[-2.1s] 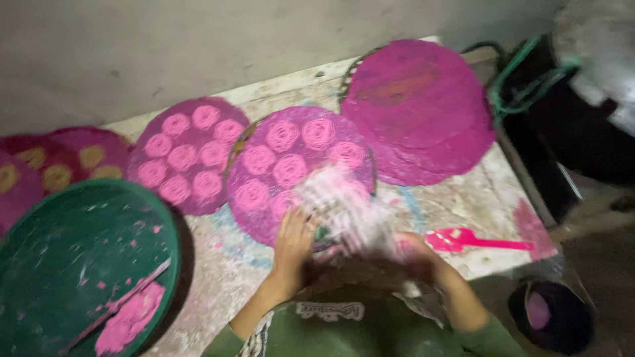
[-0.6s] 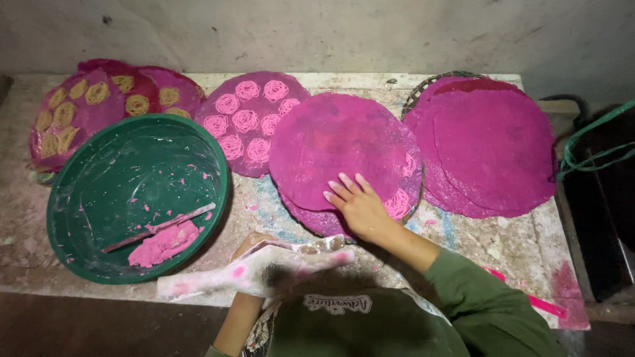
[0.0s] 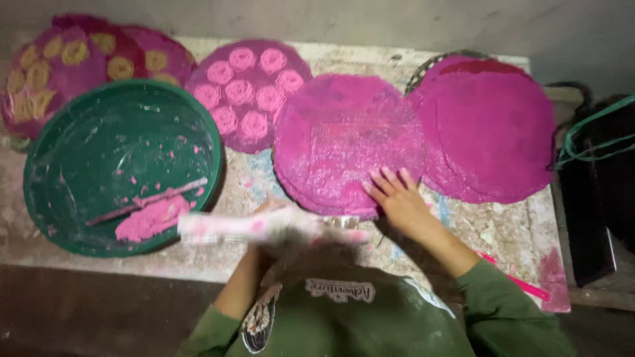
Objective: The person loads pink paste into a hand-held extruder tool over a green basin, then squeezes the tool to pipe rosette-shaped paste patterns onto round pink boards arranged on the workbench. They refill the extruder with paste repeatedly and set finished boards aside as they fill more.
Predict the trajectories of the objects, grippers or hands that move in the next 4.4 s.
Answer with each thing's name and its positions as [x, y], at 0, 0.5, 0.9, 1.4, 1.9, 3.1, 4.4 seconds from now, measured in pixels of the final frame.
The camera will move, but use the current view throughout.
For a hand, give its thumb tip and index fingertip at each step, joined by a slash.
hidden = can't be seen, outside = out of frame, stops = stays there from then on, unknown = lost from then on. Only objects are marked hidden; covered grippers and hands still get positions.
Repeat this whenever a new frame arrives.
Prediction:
metal hand-held paste extruder: [278, 228] [348, 164] [346, 159] [340, 152] [336, 143] [178, 305] [56, 203]
long thin metal knife: [147, 201] [147, 201] [147, 201] [147, 201] [147, 201] [147, 201] [157, 183]
left hand: [304, 230]/[305, 225] [299, 137]/[321, 122] [262, 118]/[281, 131] [257, 127]/[277, 136] [253, 119]/[274, 128] outside [74, 194]/[54, 182]
right hand: [390, 200]/[362, 177] [391, 181]/[378, 210] [384, 162]/[401, 190] [364, 155]/[376, 161] [363, 147]/[373, 148] [237, 301]/[241, 239] [178, 187]/[179, 180]

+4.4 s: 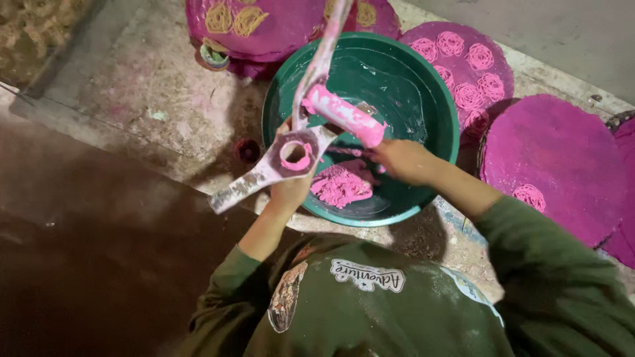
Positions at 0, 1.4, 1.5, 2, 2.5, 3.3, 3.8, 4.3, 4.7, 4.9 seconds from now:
metal hand-held paste extruder: [298, 149] [332, 159] [324, 150] [328, 147] [312, 119] [338, 127] [256, 90] [473, 228] [521, 300] [568, 270]
long thin metal knife: [369, 155] [426, 165] [454, 148] [452, 146] [387, 132] [415, 146] [408, 170] [372, 171] [346, 172] [346, 172]
left hand: [317, 145]/[305, 127] [348, 174]/[343, 149] [335, 160]/[332, 129] [334, 152]/[335, 106] [324, 123]/[316, 87] [335, 135]/[322, 87] [278, 114]/[272, 100] [442, 248]/[453, 208] [507, 302]/[517, 278] [529, 292]/[530, 279]
right hand: [374, 162]/[371, 154] [398, 177]/[393, 172] [431, 159]/[437, 155] [443, 167]/[424, 154] [396, 156]/[385, 125] [395, 152]/[391, 145] [401, 177]/[396, 172] [621, 235]/[546, 162] [556, 329]/[557, 303] outside

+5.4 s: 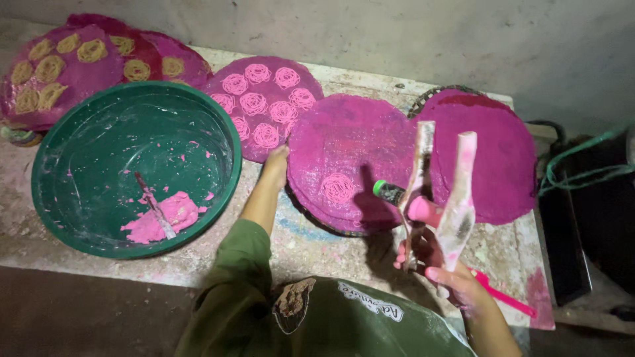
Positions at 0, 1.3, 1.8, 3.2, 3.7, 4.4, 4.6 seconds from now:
metal hand-held paste extruder: [435, 208] [350, 173] [350, 168] [328, 136] [323, 130] [329, 125] [343, 118]
left hand: [293, 138]/[304, 133] [287, 126]/[298, 122] [288, 119]/[298, 119] [253, 92]/[272, 100] [250, 90]/[269, 100] [282, 115]/[306, 119] [291, 143]/[294, 131]
right hand: [427, 272]/[410, 229] [381, 188]/[378, 222] [378, 186]/[382, 219] [356, 149]/[366, 171] [348, 139]/[359, 163] [354, 134]/[360, 149] [365, 131]/[369, 148]

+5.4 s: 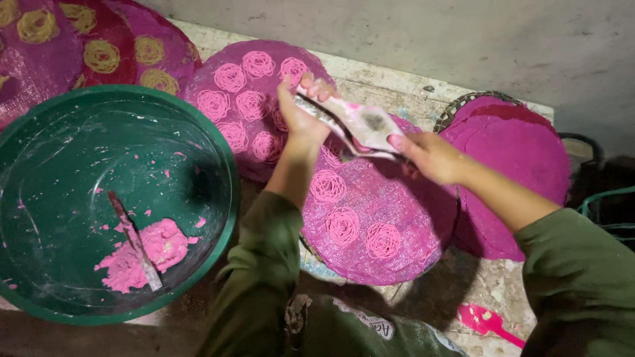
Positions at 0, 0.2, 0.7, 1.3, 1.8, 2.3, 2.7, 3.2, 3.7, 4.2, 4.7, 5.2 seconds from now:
metal hand-held paste extruder: [363, 129] [356, 114] [364, 104] [392, 106] [390, 119] [394, 112] [412, 96] [439, 90] [345, 263] outside [90, 277] [7, 284]
left hand: [287, 73]/[302, 88] [278, 56]/[297, 71] [284, 57]/[310, 61] [327, 90]/[329, 79] [319, 49]/[337, 73] [322, 50]/[338, 68] [340, 43]/[369, 53] [373, 103]/[363, 85] [353, 278]/[365, 251] outside [123, 289]/[142, 283] [94, 284]/[100, 278]
right hand: [392, 138]/[399, 162] [383, 128]/[387, 136] [394, 121]/[398, 138] [420, 123]/[417, 142] [417, 130]/[413, 138] [422, 123]/[420, 135] [440, 113]/[441, 133] [458, 115]/[454, 130] [427, 308]/[452, 240] outside [123, 248]/[62, 245] [15, 339]/outside

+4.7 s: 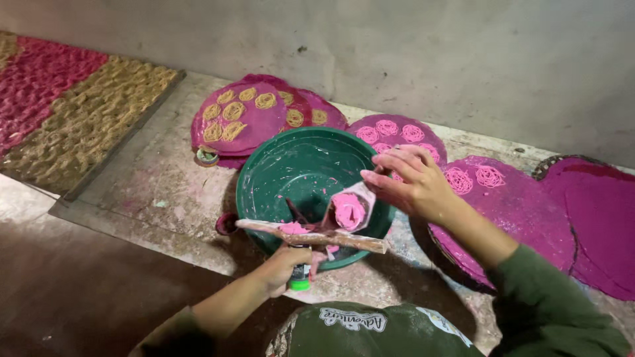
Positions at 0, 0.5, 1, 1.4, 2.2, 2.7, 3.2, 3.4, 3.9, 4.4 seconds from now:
metal hand-held paste extruder: [322, 228] [283, 221] [283, 211] [282, 210] [261, 222] [267, 226] [257, 213] [276, 209] [287, 208] [262, 174]
long thin metal knife: [297, 213] [297, 213] hidden hidden [314, 225] [334, 247] [358, 260] [357, 223] [344, 199] [322, 208]
left hand: [314, 257]/[322, 259] [294, 251]/[296, 250] [295, 238]/[299, 234] [296, 228]/[295, 222] [274, 222]/[270, 221] [281, 229]/[273, 223] [275, 217]/[267, 205] [284, 209]/[281, 193] [299, 213]/[302, 207] [279, 181]/[274, 161]
right hand: [377, 193]/[365, 177] [330, 227]/[334, 216] [354, 204]/[353, 200] [323, 192]/[328, 177] [325, 236]/[332, 234] [347, 252]/[346, 251] [361, 271]/[356, 262] [366, 223]/[357, 229] [340, 211]/[319, 202] [327, 219]/[315, 198]

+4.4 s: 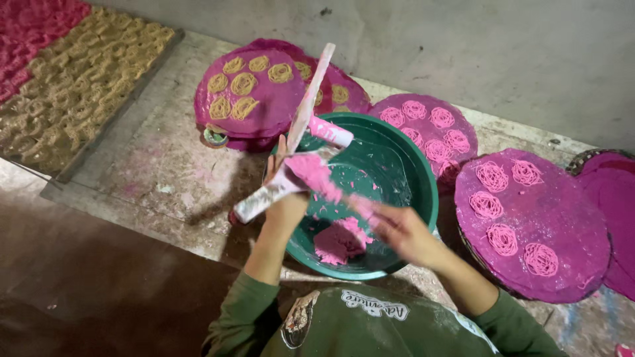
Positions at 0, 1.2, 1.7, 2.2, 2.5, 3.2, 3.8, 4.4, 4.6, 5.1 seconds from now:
metal hand-held paste extruder: [298, 167] [318, 188] [302, 182] [323, 198] [327, 195] [294, 172] [263, 168] [590, 329] [599, 343] [614, 282]
long thin metal knife: [365, 208] [374, 189] [409, 176] [401, 188] [385, 198] [357, 209] [384, 231] [369, 255] stops
left hand: [316, 174]/[311, 152] [331, 209]/[332, 190] [319, 191]/[314, 175] [330, 197]/[329, 179] [336, 206]/[339, 181] [299, 174]/[270, 141] [285, 182]/[279, 180] [551, 345]/[551, 310] [590, 351]/[560, 325] [625, 324]/[617, 278]
right hand: [371, 221]/[357, 196] [396, 194]/[384, 184] [408, 194]/[395, 185] [383, 200]/[379, 194] [371, 210]/[366, 197] [367, 218]/[353, 207] [394, 233]/[379, 223] outside outside outside/[603, 295]

